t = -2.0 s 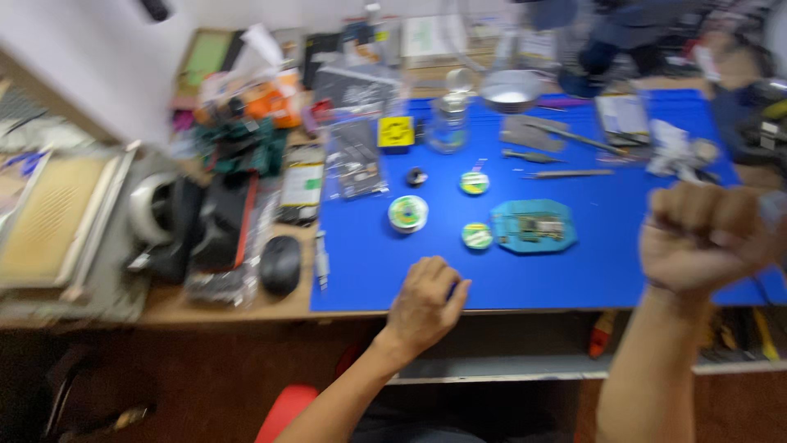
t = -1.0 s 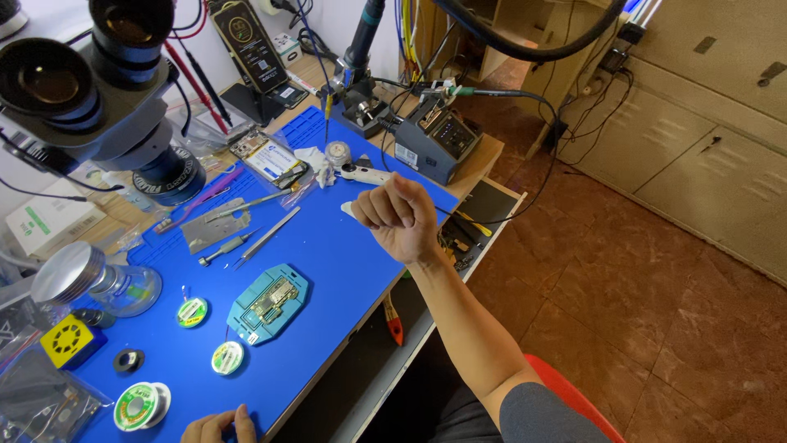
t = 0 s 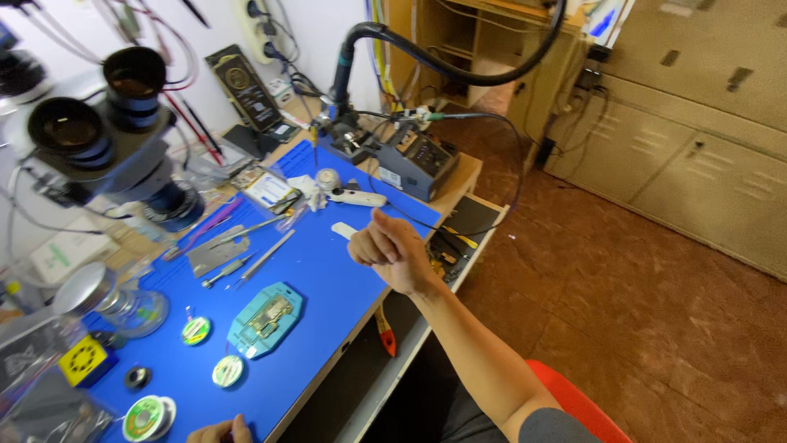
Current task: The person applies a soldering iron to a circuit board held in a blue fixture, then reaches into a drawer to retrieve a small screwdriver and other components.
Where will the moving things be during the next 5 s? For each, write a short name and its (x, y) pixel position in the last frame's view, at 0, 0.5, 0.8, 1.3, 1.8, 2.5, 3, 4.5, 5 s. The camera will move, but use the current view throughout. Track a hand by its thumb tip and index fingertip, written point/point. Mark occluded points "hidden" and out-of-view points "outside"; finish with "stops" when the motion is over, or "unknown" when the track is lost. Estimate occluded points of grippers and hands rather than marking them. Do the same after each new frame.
left hand: (240, 416)/(235, 426) (240, 419)/(239, 430) (236, 420)/(234, 433) (236, 422)/(233, 434) (236, 425)/(233, 436) outside outside outside outside
right hand: (378, 213)/(396, 257) (379, 220)/(357, 280) (341, 222)/(345, 272) (316, 228)/(323, 276) (308, 231)/(329, 276) (314, 258)/(328, 292) (320, 258)/(336, 287) stops

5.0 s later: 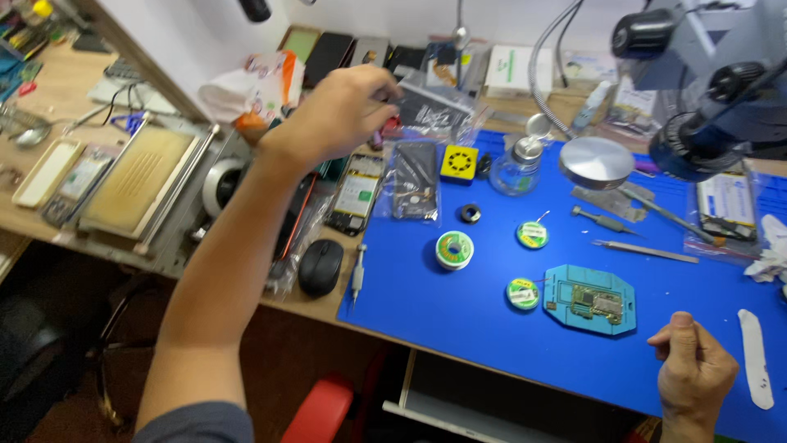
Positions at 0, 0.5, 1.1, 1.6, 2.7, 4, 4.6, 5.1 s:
clear bag with black logo-printed part: (430, 113) (436, 109) (406, 75) (356, 90) (370, 97) stops
wide gray-lined drawer: (541, 406) (541, 406) (541, 406) (541, 406) (541, 406) outside outside outside
left hand: (395, 110)/(399, 103) (428, 122)/(468, 82) (395, 68)/(395, 59) (383, 86)/(388, 87) (517, 305)/(536, 296) (535, 418)/(544, 382) (490, 423)/(476, 377) outside/(533, 392)
right hand: (685, 311)/(651, 341) (668, 309)/(637, 337) (662, 309)/(633, 335) (659, 315)/(632, 342) (699, 350)/(660, 356) outside outside outside

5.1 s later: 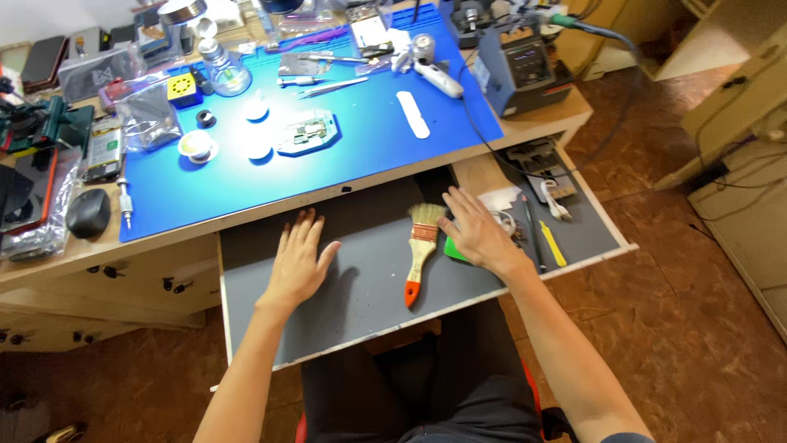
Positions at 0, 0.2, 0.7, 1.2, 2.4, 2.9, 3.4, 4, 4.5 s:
wide gray-lined drawer: (406, 258) (406, 258) (406, 258) (406, 258) (406, 258) (402, 244) (400, 231) (378, 199) (378, 199)
left hand: (339, 245)/(322, 219) (297, 219)/(270, 222) (317, 198)/(306, 202) (337, 177)/(322, 190) (345, 348)/(331, 328) (336, 328)/(326, 329) (338, 305)/(329, 306) (312, 199)/(308, 203) (186, 110)/(244, 80)
right hand: (437, 223)/(445, 196) (459, 177)/(481, 153) (423, 133)/(431, 136) (359, 178)/(380, 181) (382, 331)/(370, 302) (397, 310)/(403, 305) (394, 283)/(400, 282) (217, 140)/(210, 23) (223, 173)/(211, 118)

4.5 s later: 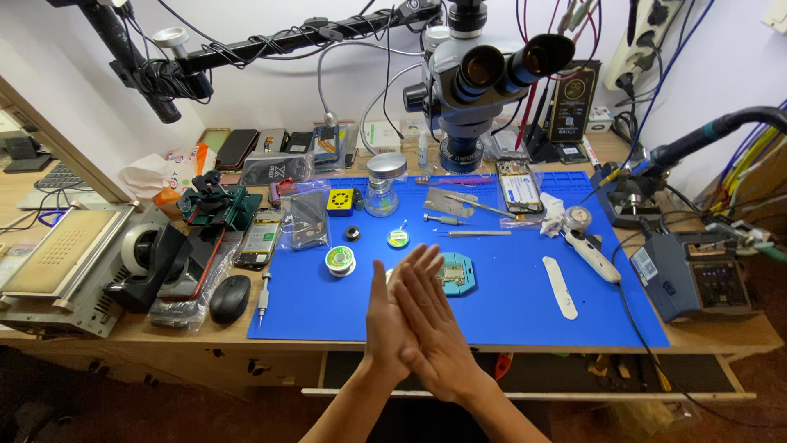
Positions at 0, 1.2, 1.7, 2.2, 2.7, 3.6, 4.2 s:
left hand: (379, 268)/(432, 247) (387, 298)/(384, 272) (403, 303)/(389, 262) (396, 274)/(396, 252) (424, 291)/(418, 258) (429, 286)/(420, 258) (455, 305)/(429, 256)
right hand: (405, 352)/(400, 283) (490, 268)/(484, 242) (456, 306)/(465, 251) (458, 303)/(462, 254) (459, 303)/(477, 252) (458, 324)/(467, 260) (461, 312)/(466, 253)

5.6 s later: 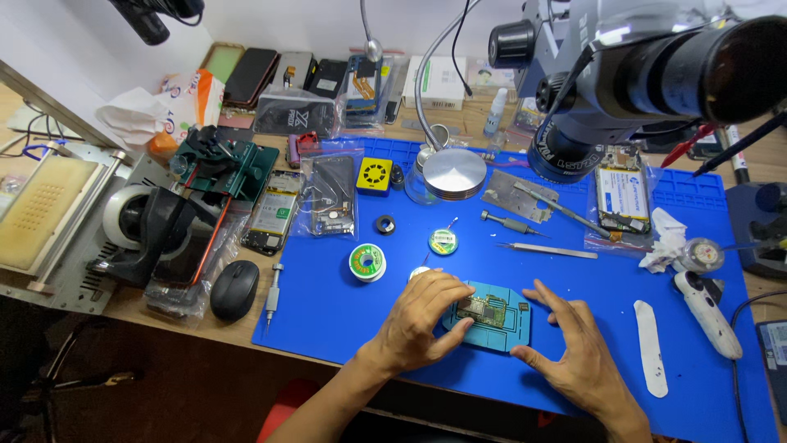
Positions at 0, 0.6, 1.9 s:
left hand: (470, 321)/(472, 292) (467, 318)/(471, 294) (434, 296)/(439, 280)
right hand: (514, 355)/(537, 282) (512, 345)/(537, 280) (604, 292)/(603, 276)

